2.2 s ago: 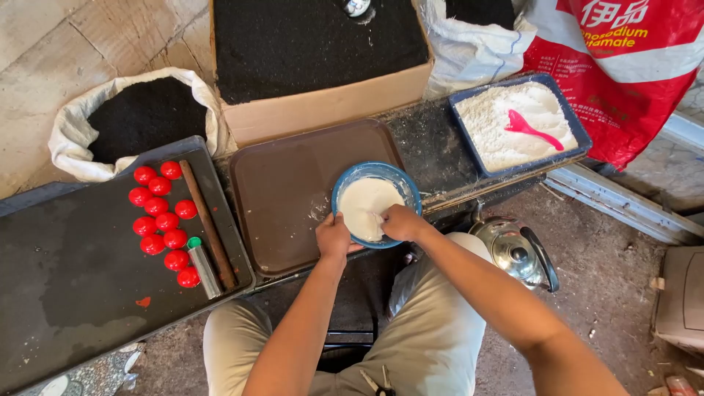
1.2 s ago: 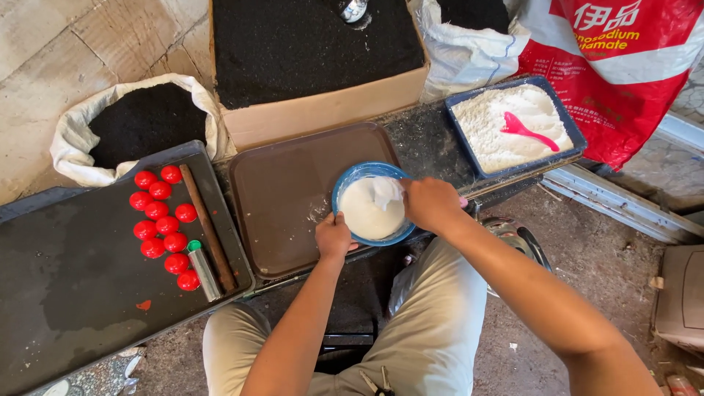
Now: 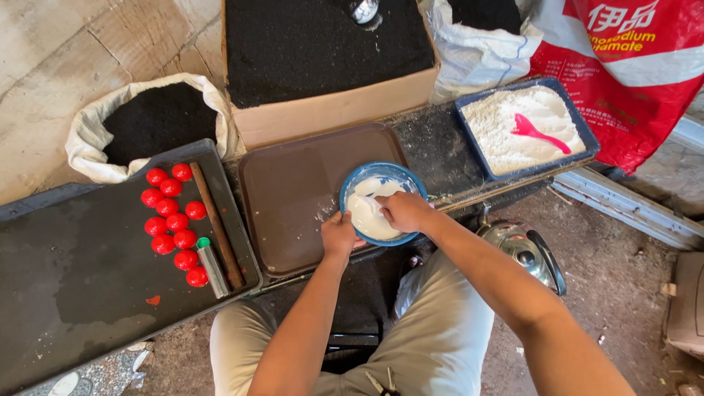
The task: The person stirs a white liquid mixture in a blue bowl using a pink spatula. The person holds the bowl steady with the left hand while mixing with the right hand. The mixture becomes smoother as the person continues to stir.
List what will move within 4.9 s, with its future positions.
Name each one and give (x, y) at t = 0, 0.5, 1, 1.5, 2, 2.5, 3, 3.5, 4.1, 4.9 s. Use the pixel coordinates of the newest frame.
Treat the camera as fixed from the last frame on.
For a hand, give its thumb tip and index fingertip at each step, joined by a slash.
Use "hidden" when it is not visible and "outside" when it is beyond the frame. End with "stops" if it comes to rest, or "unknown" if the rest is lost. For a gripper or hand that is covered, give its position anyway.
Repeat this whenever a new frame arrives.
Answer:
pink spatula with white-coated head: (381, 207) (399, 202) (407, 188) (415, 207) (394, 221) (388, 214) (411, 195) (416, 184) (403, 189) (385, 216)
left hand: (348, 211)/(347, 211) (348, 213)/(348, 212) (351, 222)/(346, 218) (349, 223)/(348, 220) (349, 222)/(347, 220) (351, 219)/(348, 217) (352, 217)/(349, 214) (352, 219)/(351, 216) stops
right hand: (384, 209)/(377, 201) (419, 208)/(405, 196) (421, 195)/(412, 183) (422, 209)/(419, 208) (395, 228)/(397, 233) (392, 219)/(387, 216) (423, 198)/(413, 188) (431, 193)/(424, 177) (411, 198)/(408, 184) (395, 221)/(382, 208)

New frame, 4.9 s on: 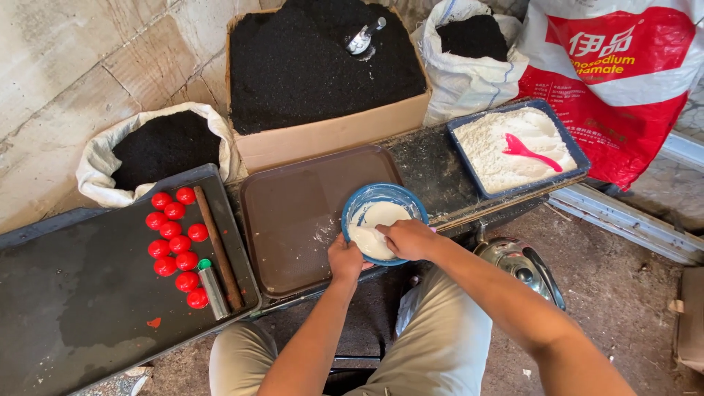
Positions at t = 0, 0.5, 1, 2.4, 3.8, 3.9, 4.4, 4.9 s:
pink spatula with white-coated head: (381, 233) (405, 221) (401, 204) (381, 230) (427, 190) (428, 186) (405, 210) (399, 204)
right hand: (390, 238)/(377, 225) (420, 226)/(423, 225) (414, 213)/(412, 209) (384, 238)/(387, 235) (434, 197)/(432, 185) (436, 193)/(434, 180) (415, 222)/(410, 206) (409, 215)/(407, 203)

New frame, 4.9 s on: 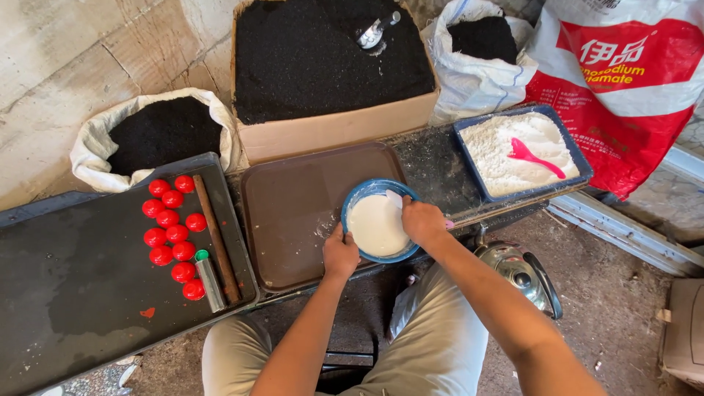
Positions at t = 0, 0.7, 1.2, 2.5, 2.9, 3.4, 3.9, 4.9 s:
pink spatula with white-coated head: (400, 202) (373, 221) (394, 231) (410, 229) (394, 237) (379, 227) (402, 219) (406, 198)
left hand: (348, 232)/(342, 224) (347, 230)/(343, 220) (347, 229)/(342, 220) (348, 240)/(350, 240) (349, 238)/(350, 239) (350, 233)/(350, 234) (346, 232)/(346, 233) (339, 230)/(337, 227)
right hand: (410, 213)/(409, 201) (379, 225)/(372, 217) (408, 240)/(398, 225) (414, 228)/(413, 228) (396, 242)/(407, 250) (382, 231)/(381, 235) (406, 226)/(399, 222) (415, 211)/(411, 194)

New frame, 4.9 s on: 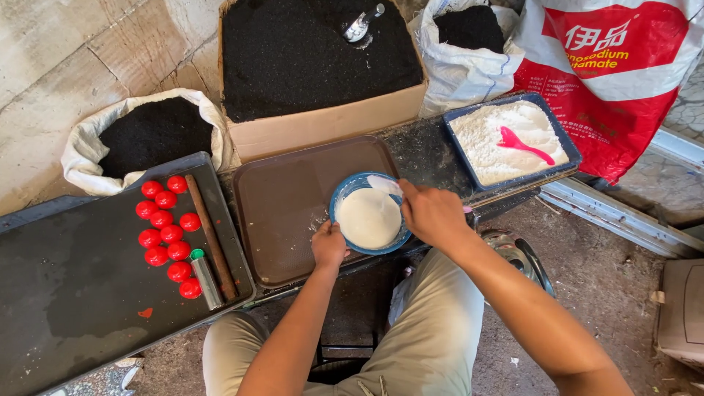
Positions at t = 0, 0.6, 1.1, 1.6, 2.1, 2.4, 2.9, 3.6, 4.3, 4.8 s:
pink spatula with white-coated head: (396, 189) (387, 194) (366, 204) (383, 227) (390, 193) (402, 208) (398, 229) (370, 228) (393, 206) (394, 187)
right hand: (406, 202)/(401, 185) (394, 200)/(393, 192) (366, 212)/(362, 205) (397, 235)/(390, 226) (401, 203)/(400, 198) (407, 212)/(411, 209) (400, 232)/(410, 242) (374, 230)/(377, 229) (397, 212)/(397, 208) (407, 197)/(401, 179)

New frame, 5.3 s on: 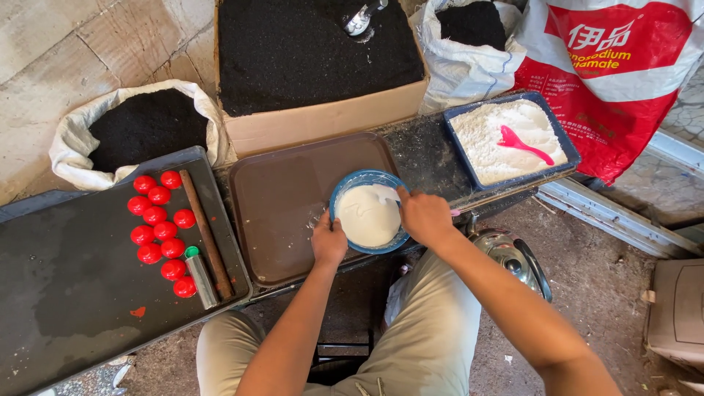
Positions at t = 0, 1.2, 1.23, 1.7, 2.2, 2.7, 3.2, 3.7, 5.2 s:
pink spatula with white-coated head: (394, 195) (361, 216) (362, 215) (386, 208) (391, 187) (403, 216) (379, 227) (369, 220) (367, 196)
left hand: (334, 219)/(330, 212) (336, 215)/(329, 206) (337, 215)/(330, 206) (337, 214)/(332, 204) (340, 230)/(340, 234) (338, 233)/(338, 232) (340, 231)/(340, 230) (341, 230)/(340, 227) (338, 215)/(335, 209)
right hand: (404, 207)/(401, 189) (367, 221)/(360, 212) (369, 222)/(361, 213) (402, 213)/(394, 207) (401, 196)/(398, 193) (407, 216)/(412, 220) (381, 228)/(388, 242) (373, 222)/(374, 221) (372, 204)/(375, 208)

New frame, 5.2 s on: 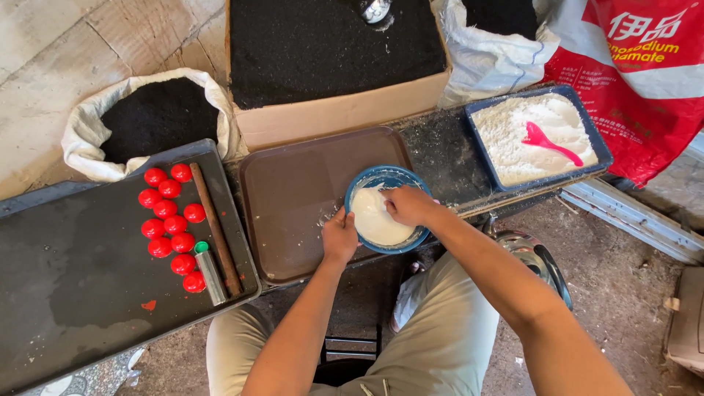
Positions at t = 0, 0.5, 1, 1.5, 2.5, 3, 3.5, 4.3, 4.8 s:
pink spatula with white-coated head: (381, 195) (390, 220) (409, 191) (407, 208) (396, 213) (413, 200) (411, 200) (399, 226) (385, 218)
left hand: (350, 214)/(347, 207) (348, 213)/(348, 206) (347, 221)/(344, 218) (349, 224)/(348, 220) (347, 218)/(345, 215) (344, 218)/(343, 215) (345, 225)/(345, 222) stops
right hand: (386, 204)/(389, 207) (408, 228)/(392, 217) (426, 202)/(420, 191) (412, 214)/(413, 216) (400, 219)/(395, 212) (436, 212)/(424, 196) (424, 209)/(422, 204) (402, 230)/(401, 229) (384, 222)/(382, 224)

